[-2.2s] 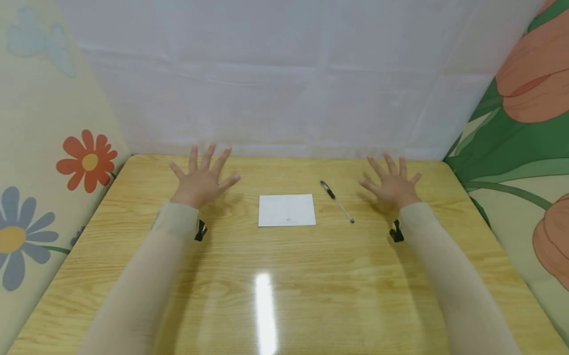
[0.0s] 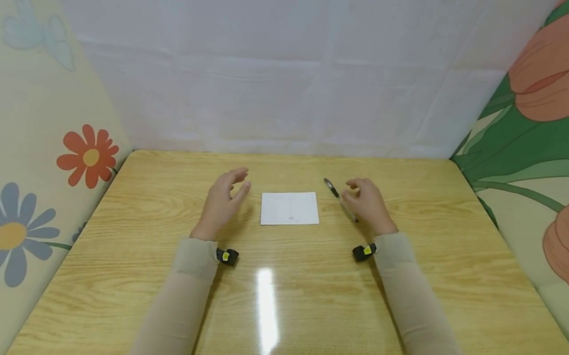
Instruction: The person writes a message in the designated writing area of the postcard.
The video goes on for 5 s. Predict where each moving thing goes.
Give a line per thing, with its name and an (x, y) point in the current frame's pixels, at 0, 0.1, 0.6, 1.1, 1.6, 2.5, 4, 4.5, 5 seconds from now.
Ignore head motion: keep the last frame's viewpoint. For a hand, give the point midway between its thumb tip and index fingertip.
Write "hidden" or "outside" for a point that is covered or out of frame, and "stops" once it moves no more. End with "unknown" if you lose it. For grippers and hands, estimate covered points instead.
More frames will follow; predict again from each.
clear pen with black grip: (340, 200) (340, 200) (341, 200) (340, 199) (341, 200) (336, 198) (316, 204) (309, 208) (303, 211)
clear pen cap with black clip: (328, 183) (328, 183) (328, 183) (328, 183) (327, 185) (322, 183) (298, 190) (289, 194) (282, 198)
left hand: (232, 176) (233, 180) (236, 185) (238, 189) (240, 191) (241, 191) (249, 193) (251, 192) (255, 194)
right hand: (325, 187) (323, 189) (323, 193) (320, 197) (320, 198) (315, 196) (297, 202) (290, 206) (285, 210)

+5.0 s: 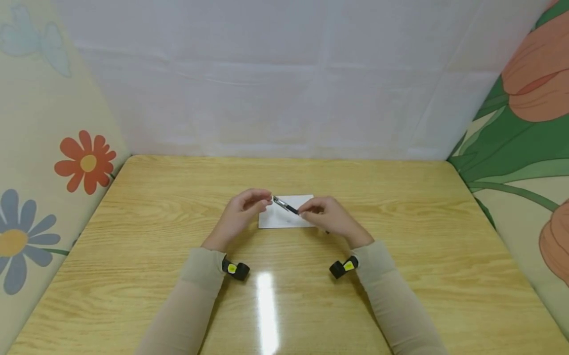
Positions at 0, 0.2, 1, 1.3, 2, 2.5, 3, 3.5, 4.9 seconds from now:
clear pen with black grip: (300, 214) (298, 215) (297, 216) (296, 215) (292, 213) (290, 202) (296, 200) (301, 202) (305, 204)
clear pen cap with black clip: (279, 201) (277, 203) (276, 207) (275, 206) (270, 203) (265, 197) (271, 197) (275, 200) (277, 202)
right hand: (282, 213) (280, 214) (278, 215) (279, 213) (282, 211) (282, 209) (280, 205) stops

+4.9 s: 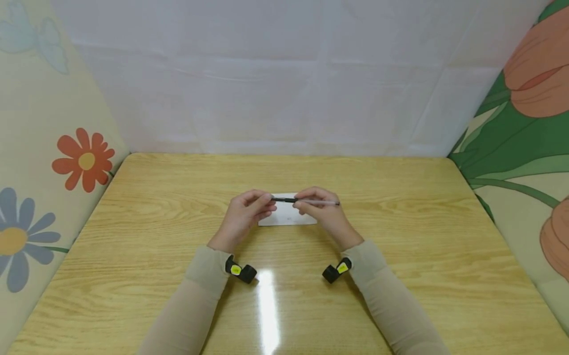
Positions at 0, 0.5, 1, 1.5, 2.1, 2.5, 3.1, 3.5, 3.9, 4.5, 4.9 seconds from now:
left hand: (254, 196) (255, 196) (260, 200) (261, 200) (260, 200) (260, 200) stops

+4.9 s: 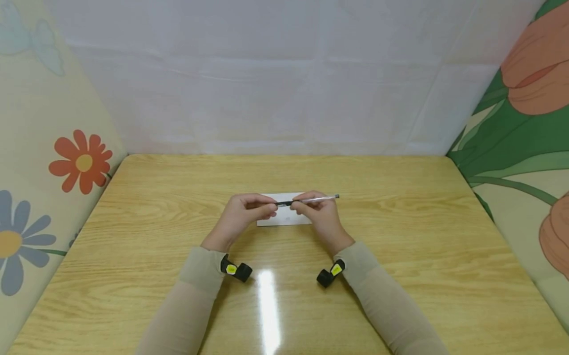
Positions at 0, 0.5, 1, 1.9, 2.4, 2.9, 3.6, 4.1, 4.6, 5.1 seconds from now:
clear pen with black grip: (304, 201) (303, 201) (303, 202) (303, 203) (321, 195) (329, 191) stops
clear pen cap with black clip: (277, 204) (277, 205) (277, 206) (276, 208) (249, 194) (241, 189) (217, 184) (203, 183) (197, 188) (199, 193)
left hand: (259, 205) (259, 206) (259, 206) (257, 207) (230, 195) (221, 191) (200, 187) (186, 186) (179, 189) (178, 193)
right hand: (275, 201) (275, 201) (274, 202) (273, 204) (289, 195) (296, 190) stops

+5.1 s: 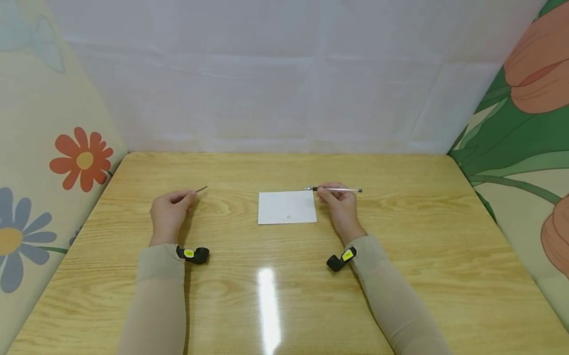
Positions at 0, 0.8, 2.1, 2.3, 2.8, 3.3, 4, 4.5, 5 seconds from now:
left hand: (179, 191) (180, 194) (177, 194) (179, 190) (200, 184) (214, 185) (226, 188) (236, 192) (240, 202)

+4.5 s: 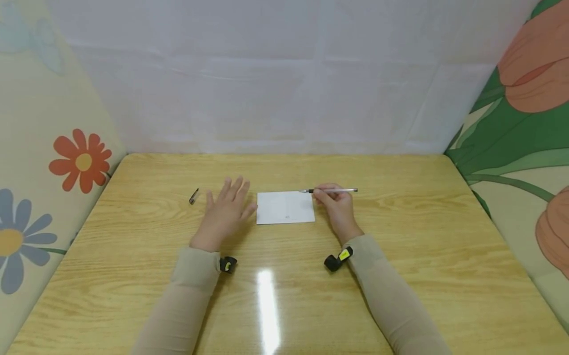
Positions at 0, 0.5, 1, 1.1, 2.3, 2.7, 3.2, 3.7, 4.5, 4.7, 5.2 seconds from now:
clear pen with black grip: (328, 190) (328, 190) (328, 190) (328, 191) (318, 188) (311, 186) (301, 182) (295, 178) (290, 179) stops
left hand: (235, 192) (239, 202) (240, 208) (241, 208) unknown
right hand: (296, 188) (296, 188) (296, 188) (296, 189) (285, 187) (276, 184) (267, 182) (261, 178) (257, 181) stops

